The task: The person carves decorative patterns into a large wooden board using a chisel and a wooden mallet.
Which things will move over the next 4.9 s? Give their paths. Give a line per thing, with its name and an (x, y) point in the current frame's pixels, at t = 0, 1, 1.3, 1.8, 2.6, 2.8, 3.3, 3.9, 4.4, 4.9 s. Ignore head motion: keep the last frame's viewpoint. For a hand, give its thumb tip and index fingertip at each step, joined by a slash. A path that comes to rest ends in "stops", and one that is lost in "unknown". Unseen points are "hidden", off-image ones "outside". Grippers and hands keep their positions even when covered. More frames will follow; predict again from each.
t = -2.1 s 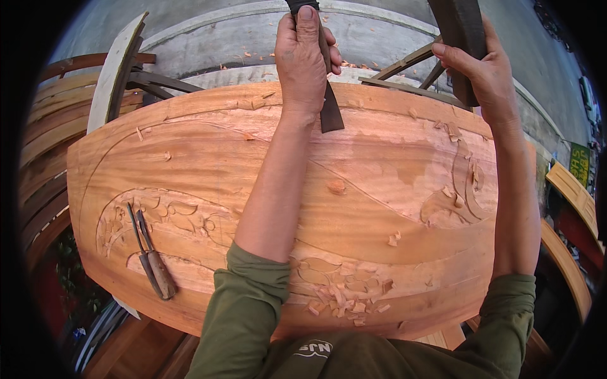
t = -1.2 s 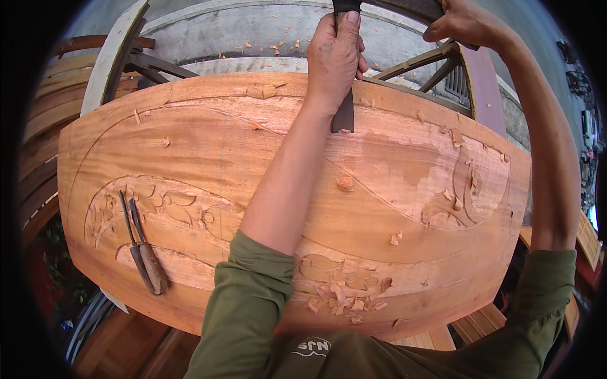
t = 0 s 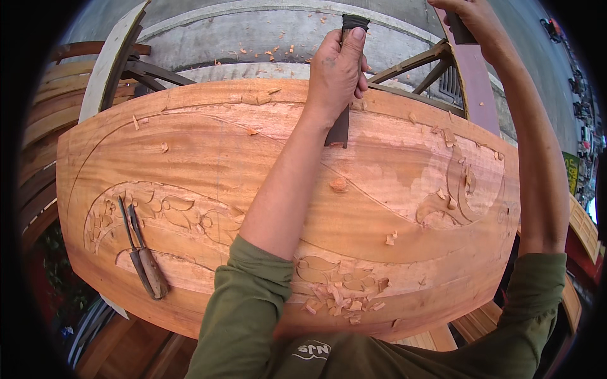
wide chisel with black-wrapped wooden handle: (346, 81) (353, 82) (354, 85) (352, 90) (367, 104) (355, 109) (311, 86) (263, 189) (280, 183) (282, 179)
dark wooden block mallet: (459, 19) (465, 19) (452, 19) (451, 19) (412, 33) (418, 52) (501, 230) (499, 215) stops
left hand: (361, 31)/(364, 50) (367, 31)/(365, 49) (376, 32)/(373, 50) (375, 42)/(372, 59) (397, 57)/(391, 75) (384, 50)/(393, 73) (320, 28)/(329, 37) (234, 143)/(256, 130) (268, 125)/(279, 131) (279, 118)/(285, 128)
right hand: (432, 15)/outside (438, 26)/outside (447, 45)/(441, 3) (443, 39)/(451, 4) (434, 90)/(429, 37) (432, 118)/(438, 59) (484, 235)/(488, 226) (484, 222)/(485, 215) (486, 218)/(487, 213) (487, 219)/(488, 213)

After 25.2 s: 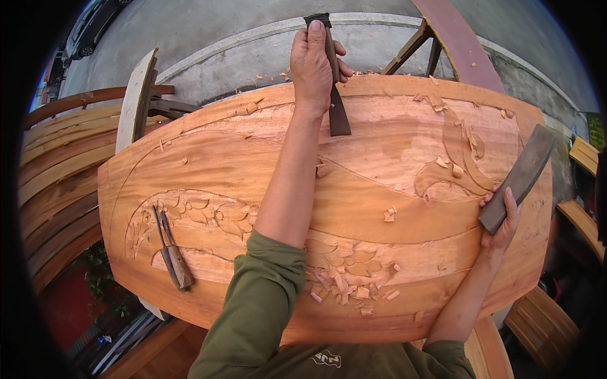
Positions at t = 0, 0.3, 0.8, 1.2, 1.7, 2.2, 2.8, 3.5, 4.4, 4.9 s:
wide chisel with black-wrapped wooden handle: (332, 76) (339, 75) (341, 73) (341, 77) (343, 82) (334, 86) (344, 89) (351, 94) (344, 79) (352, 87)
dark wooden block mallet: (519, 179) (522, 178) (458, 9) (416, 6) (397, 3) (424, 11) (421, 5) (422, 16) (448, 19) (376, 18)
left hand: (314, 23)/(330, 39) (322, 19)/(336, 36) (337, 23)/(345, 37) (338, 25)/(348, 41) (344, 32)/(352, 45) (335, 37)/(340, 48) (348, 39)/(352, 50) (361, 45)/(364, 56) (337, 27)/(344, 39) (357, 29)/(361, 42)
right hand: (509, 190)/(505, 183) (508, 192)/(509, 182) outside outside (416, 30)/outside outside (413, 30)/outside (419, 49)/(398, 4) outside (426, 55)/(380, 6)

